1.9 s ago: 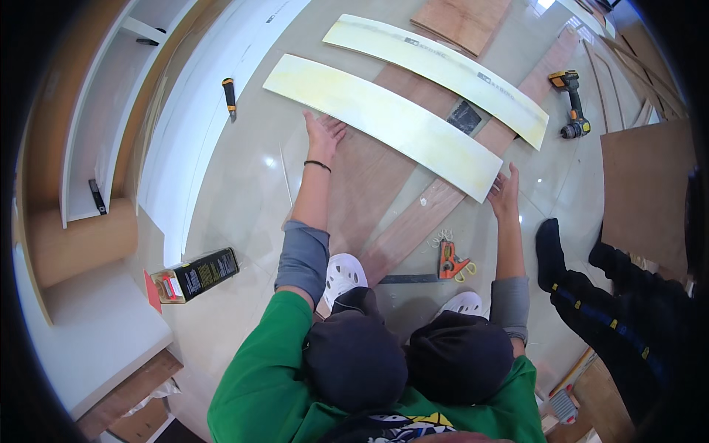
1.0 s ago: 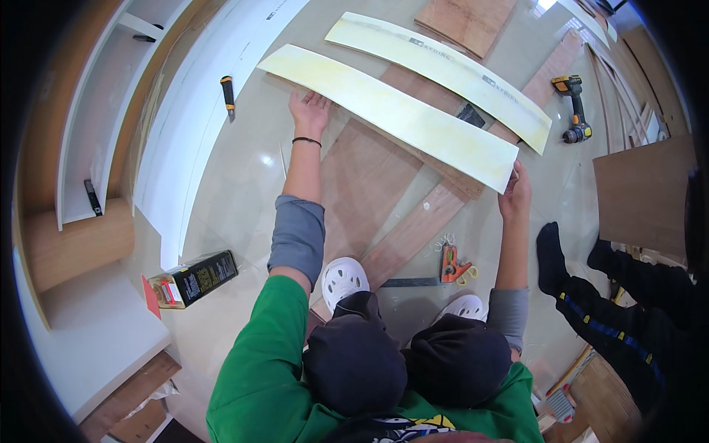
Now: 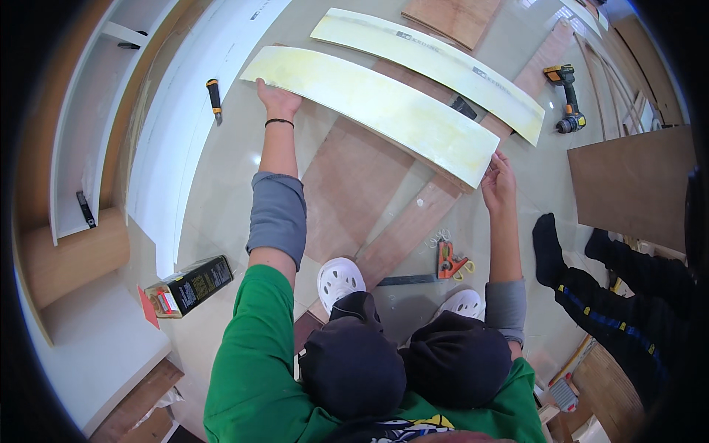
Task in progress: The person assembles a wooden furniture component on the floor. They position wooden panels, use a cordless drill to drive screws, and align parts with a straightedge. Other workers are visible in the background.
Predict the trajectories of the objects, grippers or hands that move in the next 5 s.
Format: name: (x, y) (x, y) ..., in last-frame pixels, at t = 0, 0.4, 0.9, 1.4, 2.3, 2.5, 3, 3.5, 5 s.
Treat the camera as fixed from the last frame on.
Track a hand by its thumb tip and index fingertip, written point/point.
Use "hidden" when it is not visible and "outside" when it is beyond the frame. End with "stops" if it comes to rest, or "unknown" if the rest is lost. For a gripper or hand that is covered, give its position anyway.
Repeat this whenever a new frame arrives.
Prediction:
plain white panel with yellowish glue: (379, 104) (361, 122) (355, 141) (377, 104) (372, 109) (372, 105) (355, 95) (376, 94) (376, 94)
white panel with gray printed stripe: (436, 61) (436, 61) (436, 61) (436, 61) (436, 61) (436, 61) (436, 61) (448, 67) (466, 100)
left hand: (256, 79)/(283, 62) (240, 96)/(265, 78) (242, 119)/(266, 102) (269, 75)/(293, 63) (278, 82)/(286, 90) (278, 78)/(287, 87) (253, 82)/(264, 84) (280, 199)/(264, 192) (438, 206)/(450, 186)
right hand: (495, 154)/(492, 146) (485, 177)/(481, 170) (478, 198)/(473, 186) (495, 163)/(489, 153) (491, 158)/(486, 157) (489, 151)/(486, 153) (480, 135)/(472, 137) (552, 125)/(534, 125) (502, 434)/(507, 421)

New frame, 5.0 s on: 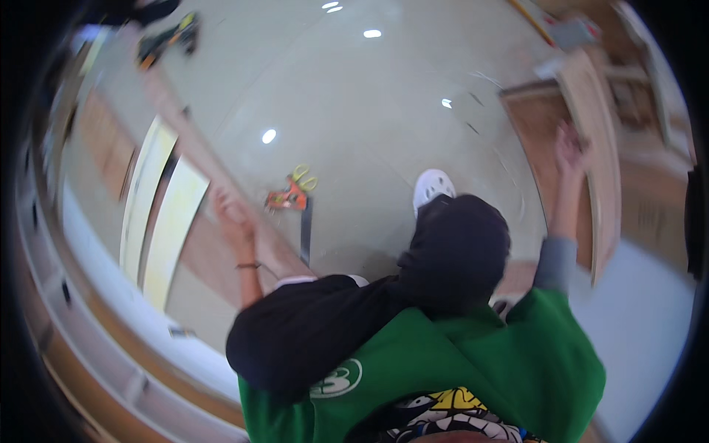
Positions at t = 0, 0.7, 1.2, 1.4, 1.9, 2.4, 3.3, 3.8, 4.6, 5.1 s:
orange combination square with steel ruler: (297, 203) (299, 197) (302, 191) (307, 196) (306, 200) (318, 135) (253, 291) (271, 343) (260, 356) (260, 356)
yellow-handled scissors: (299, 181) (299, 181) (299, 181) (299, 181) (299, 181) (299, 181) (306, 158) (225, 313) (215, 318) (215, 318)
left hand: (238, 204)/(220, 193) (314, 205)/(286, 188) (323, 207)/(308, 189) (325, 205)/(306, 193) (359, 323)/(331, 327) (370, 318)/(335, 325) (230, 315)/(232, 308) (248, 354)/(255, 364) (299, 244)/(270, 238) (232, 197)/(228, 160)
right hand: (589, 138)/(573, 124) (476, 195)/(470, 177) (318, 170)/(285, 158) (317, 180)/(283, 172) (322, 214)/(307, 213) (336, 149)/(321, 150) (311, 159)/(303, 157) (225, 313)/(211, 306) (422, 192)/(414, 180) (400, 82)/(394, 67)

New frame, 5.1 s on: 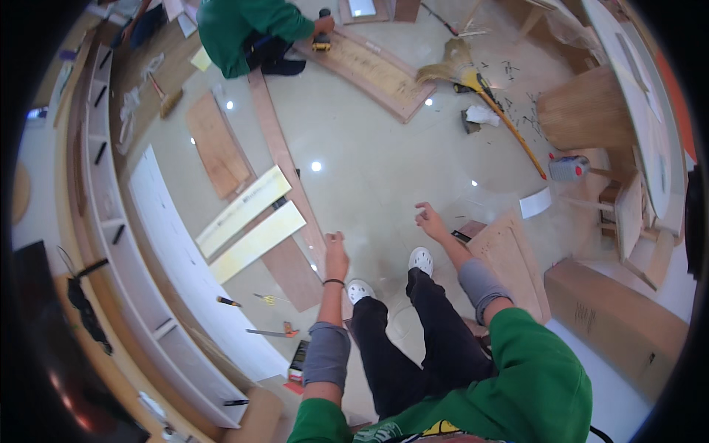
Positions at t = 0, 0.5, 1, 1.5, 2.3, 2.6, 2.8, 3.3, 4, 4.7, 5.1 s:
gray cordless drill with yellow label: (484, 86) (484, 86) (484, 86) (485, 90) (531, 50) (600, 69) (660, 172) (564, 431) (616, 412) (610, 380) (589, 360)
straw broom with yellow-orange handle: (471, 79) (471, 79) (471, 79) (472, 75) (485, 69) stops
left hand: (338, 250)/(341, 237) (406, 263)/(402, 263) (441, 199)/(439, 198) (426, 202)/(424, 201) (446, 112)/(440, 128) (525, 41)/(525, 77) (552, 103)/(526, 134) (537, 312)/(520, 307) (596, 389)/(597, 378) (593, 350)/(585, 342) (561, 327)/(555, 329)
right hand: (415, 220)/(415, 209) (496, 209)/(497, 209) (458, 101)/(466, 107) (457, 87)/(472, 101) (525, 72)/(512, 89) (561, 90)/(556, 99) (619, 175)/(599, 182) (526, 414)/(515, 401) (569, 407)/(572, 391) (568, 382)/(568, 372) (551, 363)/(552, 350)

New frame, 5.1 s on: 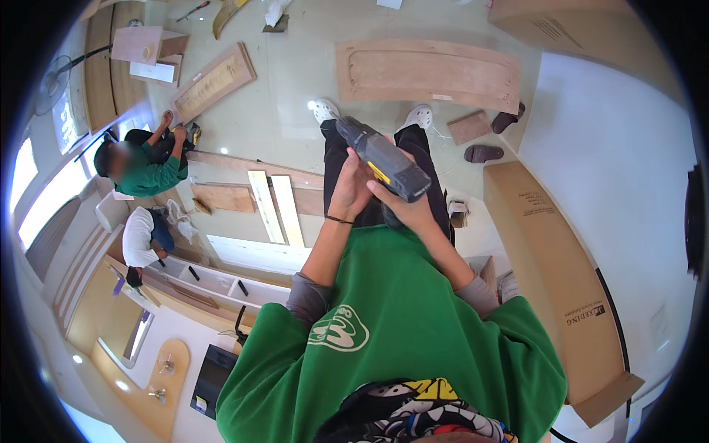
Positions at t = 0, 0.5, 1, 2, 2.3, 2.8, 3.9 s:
gray cordless drill with yellow label: (388, 163) (388, 121) (383, 110) (359, 106) (360, 95) (361, 100) (357, 102)
left hand: (349, 147)/(376, 138) (344, 104)/(340, 105) (361, 91)/(349, 85) (361, 96)/(351, 89) (362, 94)/(353, 88) (362, 96)/(352, 88) (355, 91)/(353, 78)
right hand: (376, 180)/(380, 163) (377, 134)/(381, 124) (371, 121)/(375, 113) (356, 117)/(365, 112) (356, 104)/(366, 100) (351, 111)/(360, 107) (349, 115)/(359, 110)

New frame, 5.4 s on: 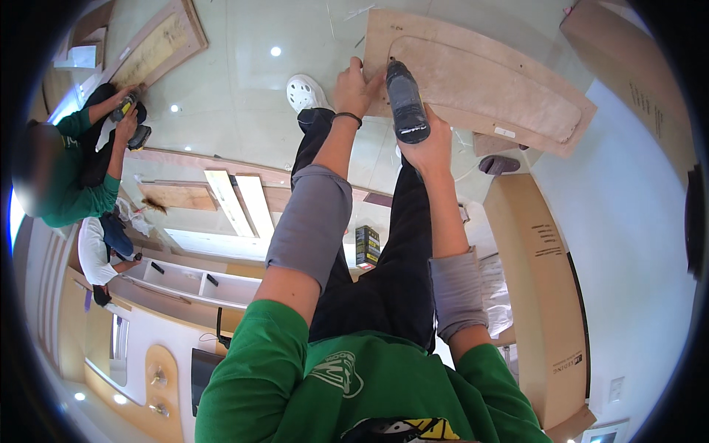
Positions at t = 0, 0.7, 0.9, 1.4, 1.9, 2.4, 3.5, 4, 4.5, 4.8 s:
gray cordless drill with yellow label: (407, 103) (406, 100) (401, 102) (411, 85) (417, 96) (432, 95) (430, 90) (430, 90) (426, 94) (423, 95)
left hand: (386, 75)/(361, 68) (392, 69)/(362, 67) (389, 70)/(363, 66) (389, 71)/(367, 62) (392, 71)/(368, 66) (398, 72)/(367, 68) (392, 78)/(369, 62) (366, 65)/(363, 55) (385, 67)/(396, 48) (385, 65)/(393, 51)
right hand: (401, 124)/(413, 115) (406, 121)/(417, 109) (413, 126)/(422, 105) (435, 103)/(433, 80) (443, 110)/(437, 84) (420, 120)/(427, 114) (410, 108)/(415, 114) (410, 107)/(412, 112) (404, 111)/(408, 116) (403, 113)/(402, 116)

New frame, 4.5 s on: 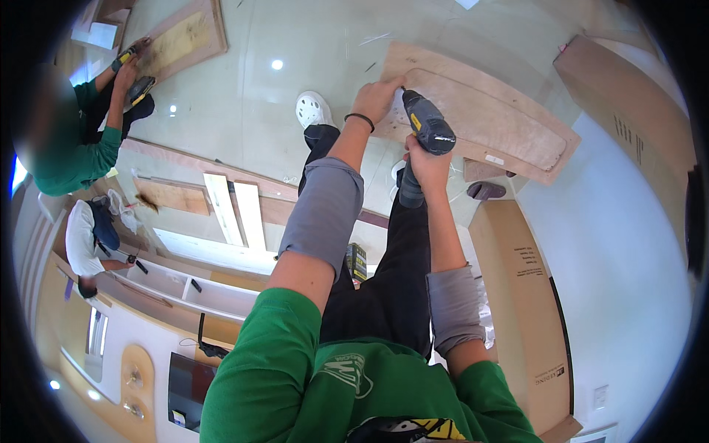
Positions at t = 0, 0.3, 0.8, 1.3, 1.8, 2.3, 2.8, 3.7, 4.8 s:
gray cordless drill with yellow label: (429, 123) (426, 123) (422, 134) (475, 243) (538, 197) (549, 189) (558, 182) (573, 173) (577, 177)
left hand: (393, 94)/(405, 78) (393, 93)/(402, 80) (396, 87)/(397, 85) (391, 75)/(388, 69) (487, 115)/(482, 113) (541, 148)/(534, 142) (495, 146)/(498, 128) (500, 147)/(504, 130) (511, 151)/(514, 139)
right hand: (409, 136)/(411, 140) (408, 138)/(406, 140) (401, 144)/(404, 148) (459, 243)/(461, 237) (527, 199)/(528, 193) (541, 191)/(541, 186) (550, 188)/(550, 186) (568, 185)/(568, 184) (568, 185)/(565, 185)

